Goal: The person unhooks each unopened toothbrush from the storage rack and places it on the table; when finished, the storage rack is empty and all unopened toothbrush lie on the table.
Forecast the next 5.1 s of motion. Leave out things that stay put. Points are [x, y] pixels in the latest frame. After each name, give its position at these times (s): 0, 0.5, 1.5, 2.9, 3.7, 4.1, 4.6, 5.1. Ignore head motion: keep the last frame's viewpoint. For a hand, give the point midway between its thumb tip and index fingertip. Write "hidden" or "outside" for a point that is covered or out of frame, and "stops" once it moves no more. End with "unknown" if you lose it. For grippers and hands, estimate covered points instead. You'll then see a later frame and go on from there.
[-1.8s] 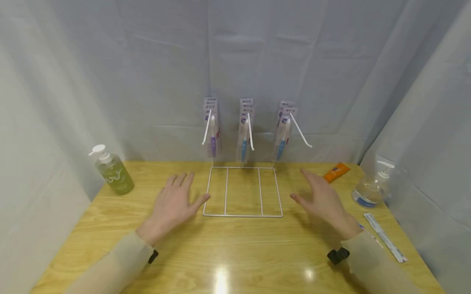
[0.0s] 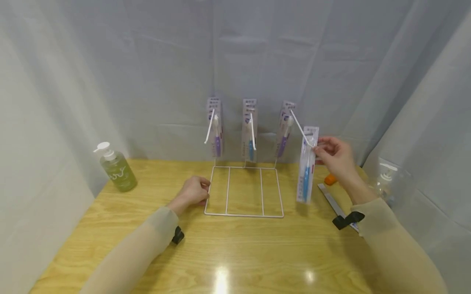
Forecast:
packaged blue toothbrush: [307, 165] [311, 245] [305, 260] stops
packaged purple toothbrush: [285, 133] [285, 133] [285, 133] [283, 132] [297, 183] [284, 245] [283, 259] [282, 259]
right hand: [305, 147] [300, 209] [297, 222] [281, 129] [294, 167] [277, 217] [276, 234] [284, 177]

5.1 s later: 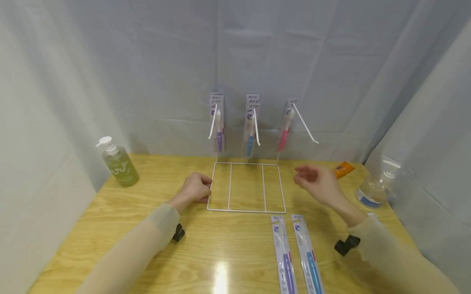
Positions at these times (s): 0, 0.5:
right hand: [287, 174] [283, 122]

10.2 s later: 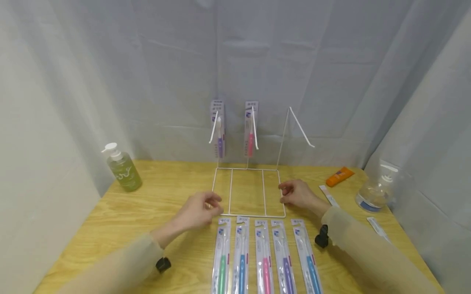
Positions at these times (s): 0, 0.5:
left hand: [218, 203] [243, 136]

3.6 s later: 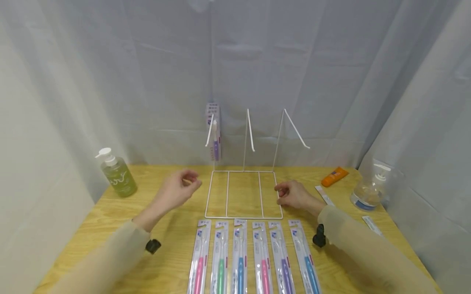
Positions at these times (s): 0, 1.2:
packaged purple toothbrush: [215, 138] [225, 149]
left hand: [195, 179] [215, 143]

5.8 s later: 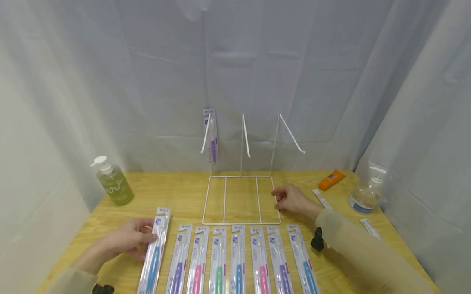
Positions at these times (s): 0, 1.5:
packaged blue toothbrush: [155, 252] [158, 262]
left hand: [156, 230] [201, 139]

